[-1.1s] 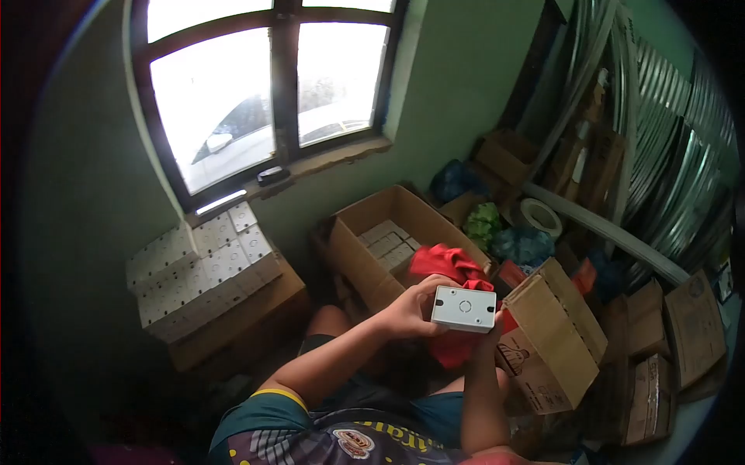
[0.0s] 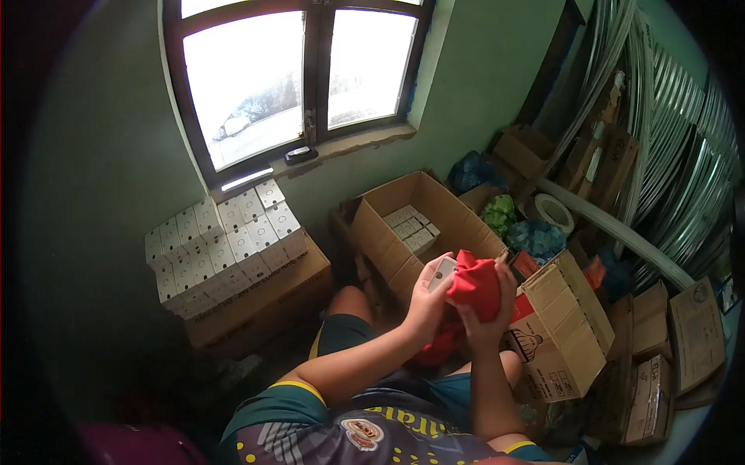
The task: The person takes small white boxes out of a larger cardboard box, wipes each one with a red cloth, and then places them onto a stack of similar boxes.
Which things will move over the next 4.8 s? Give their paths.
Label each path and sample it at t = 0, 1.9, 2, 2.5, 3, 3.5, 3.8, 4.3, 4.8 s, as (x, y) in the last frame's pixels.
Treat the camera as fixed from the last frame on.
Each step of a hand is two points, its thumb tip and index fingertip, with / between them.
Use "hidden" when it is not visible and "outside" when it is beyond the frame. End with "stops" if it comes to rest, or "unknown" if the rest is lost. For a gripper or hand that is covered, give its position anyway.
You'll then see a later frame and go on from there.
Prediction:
red cloth: (473, 291) (500, 297) (472, 301) (476, 288) (508, 293) (496, 297) (464, 326) (507, 304) (515, 303)
small white box: (446, 277) (464, 294) (452, 279) (459, 297) (464, 324) (457, 325) (441, 312) (478, 299) (478, 310)
left hand: (453, 272)/(451, 254) (463, 289)/(454, 276) (452, 280)/(454, 272) (447, 286)/(462, 286) (462, 305)/(469, 301) (473, 298)/(470, 299) (457, 260)/(459, 272) (475, 298)/(473, 276) (484, 299)/(485, 278)
right hand: (465, 301)/(501, 266) (498, 299)/(490, 287) (477, 301)/(500, 286) (488, 286)/(493, 264) (520, 300)/(518, 288) (507, 306)/(507, 287) (462, 336)/(476, 306) (520, 298)/(513, 288) (503, 307)/(484, 290)

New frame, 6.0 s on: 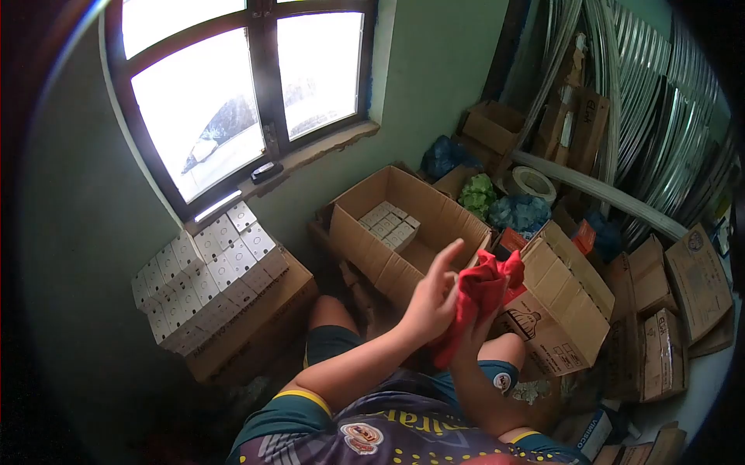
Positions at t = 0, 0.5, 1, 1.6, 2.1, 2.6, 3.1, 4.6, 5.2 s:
red cloth: (482, 294) (481, 282) (443, 324) (464, 313) (537, 276) (557, 293) (554, 293) (538, 270) (538, 262)
small white box: (458, 296) (464, 297) (440, 282) (443, 293) (329, 243) (206, 232) (201, 237) stops
small white box: hidden hidden hidden hidden hidden hidden hidden (403, 249) (385, 280)
left hand: (460, 289)/(459, 248) (472, 307)/(465, 257) (423, 269)/(415, 231) (433, 321)/(474, 273) (322, 274)/(346, 243) (208, 247)/(215, 220) (205, 252)/(212, 227) (394, 227)/(397, 214) (396, 282)/(396, 274)
right hand: (486, 303)/(499, 275) (483, 287)/(497, 261) (449, 306)/(464, 272) (470, 285)/(464, 271) (571, 274)/(569, 255) (568, 286)/(573, 290) (566, 287)/(573, 290) (534, 262)/(554, 247) (538, 256)/(550, 245)

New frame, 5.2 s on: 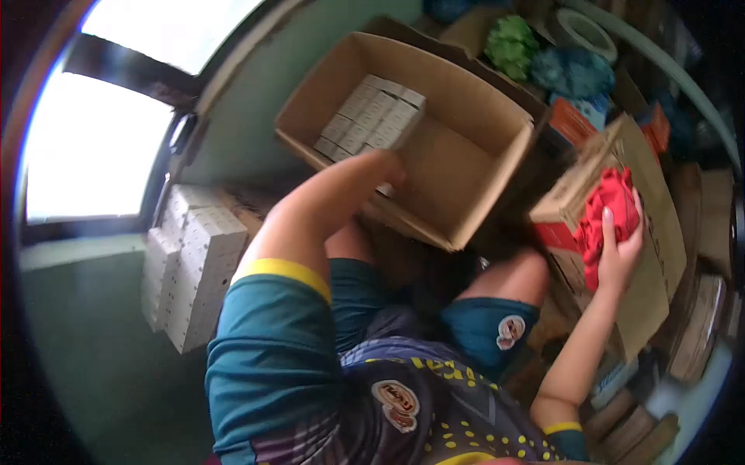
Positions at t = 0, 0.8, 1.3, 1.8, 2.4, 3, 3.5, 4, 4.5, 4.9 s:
red cloth: (608, 217) (610, 236) (608, 252) (339, 457) outside (491, 400) outside (369, 452) (372, 450) (391, 428)
small white box: (385, 187) (399, 174) (270, 252) (305, 370) (389, 398) (407, 359) (358, 407) (362, 412) (365, 416) (376, 401)
left hand: (397, 194)/(400, 176) (389, 177)/(390, 166) (245, 286)/(298, 193) (316, 364)/(354, 362) (390, 415)/(417, 385) (407, 410)/(413, 368) (391, 436)/(408, 390) (363, 427)/(352, 389) (352, 438)/(327, 389) (375, 452)/(343, 390)
right hand: (610, 209)/(633, 191) (589, 246)/(645, 206) (613, 265)/(627, 243) (318, 447)/outside outside (486, 401)/(548, 393) (375, 463)/outside (357, 451)/(404, 453) (362, 445)/(414, 460) (359, 421)/(423, 437)

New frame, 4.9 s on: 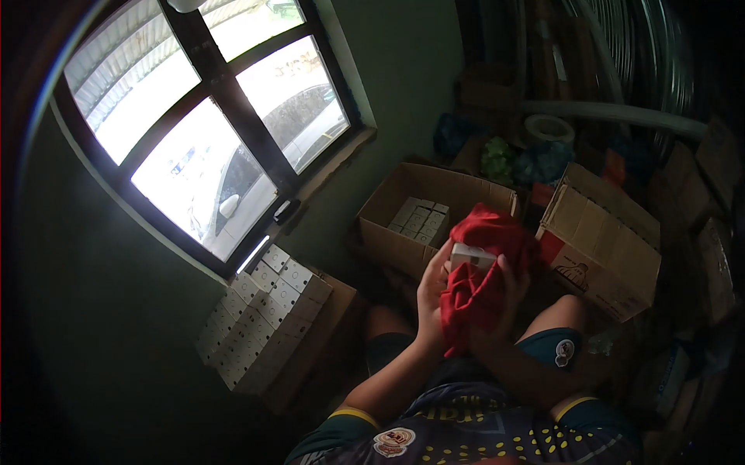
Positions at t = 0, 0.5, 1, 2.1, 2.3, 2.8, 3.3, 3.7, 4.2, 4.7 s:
red cloth: (483, 273) (492, 261) (495, 254) (489, 279) (483, 298) (488, 275) (491, 282) (490, 288) (486, 294) (496, 283)
small white box: (470, 260) (455, 274) (465, 280) (464, 290) (453, 287) (454, 271) (461, 268) (462, 261) (470, 275) (465, 274)
left hand: (480, 287)/(455, 241) (475, 290)/(455, 250) (467, 283)/(452, 244) (480, 307)/(477, 273) (470, 298)/(459, 261) (425, 280)/(434, 264) (433, 270)/(449, 261) (440, 262)/(461, 255) (446, 260)/(468, 268) (454, 271)/(466, 271)
right hand: (463, 295)/(500, 260) (497, 274)/(526, 245) (482, 264)/(513, 228) (482, 294)/(494, 240) (472, 315)/(465, 267) (479, 270)/(487, 246) (488, 272)/(503, 244) (498, 265)/(504, 244) (491, 275)/(497, 255) (515, 268)/(502, 241)

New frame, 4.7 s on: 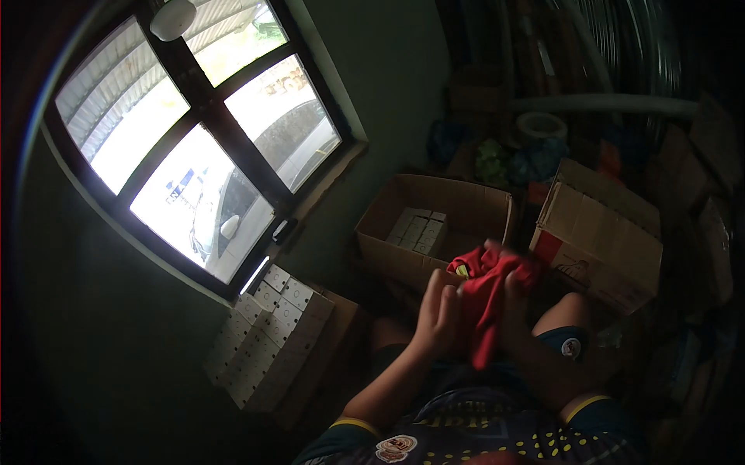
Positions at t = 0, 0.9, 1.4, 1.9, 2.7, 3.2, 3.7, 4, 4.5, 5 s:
red cloth: (491, 291) (460, 302) (469, 301) (467, 304) (518, 265) (522, 271) (493, 323) (497, 309) (503, 306) (601, 212)
small white box: (459, 284) (447, 285) (455, 288) (455, 290) (500, 279) (497, 294) (475, 297) (486, 273) (463, 278) (277, 269)
left hand: (447, 282)/(461, 281) (431, 272)/(440, 265) (446, 281)/(452, 272) (444, 280)/(451, 271) (488, 296)/(484, 279) (500, 303)/(497, 294) (448, 293)/(446, 278) (472, 296)/(451, 257) (463, 317)/(476, 265) (286, 288)/(280, 259)
right hand: (508, 274)/(495, 248) (443, 320)/(472, 256) (452, 318)/(474, 259) (465, 299)/(478, 262) (518, 255)/(522, 226) (527, 260)/(518, 233) (498, 287)/(476, 273) (497, 271)/(479, 256) (512, 265)/(488, 248) (623, 187)/(624, 187)

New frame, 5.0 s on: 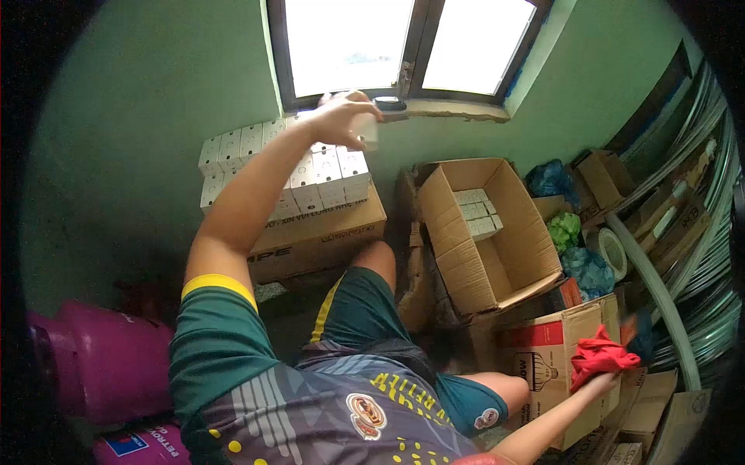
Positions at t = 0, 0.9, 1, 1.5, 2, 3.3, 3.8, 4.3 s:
red cloth: (601, 358) (591, 358) (592, 360) (592, 356) (579, 342) (590, 328) stops
small white box: (362, 126) (314, 122) (315, 122) (316, 126) stops
left hand: (359, 147)/(379, 120) (320, 142)/(335, 119) (320, 143)/(334, 121) (317, 145)/(332, 120) (422, 155)/(434, 127) (459, 273)/(459, 268) (455, 274)/(457, 270) (461, 268)/(464, 265)
right hand: (631, 363)/(627, 362) (612, 364)/(609, 368) (612, 365)/(610, 368) (604, 353)/(613, 358) (573, 338)/(595, 330) (589, 328)/(602, 325) (589, 329)/(602, 326) (581, 329)/(603, 322)

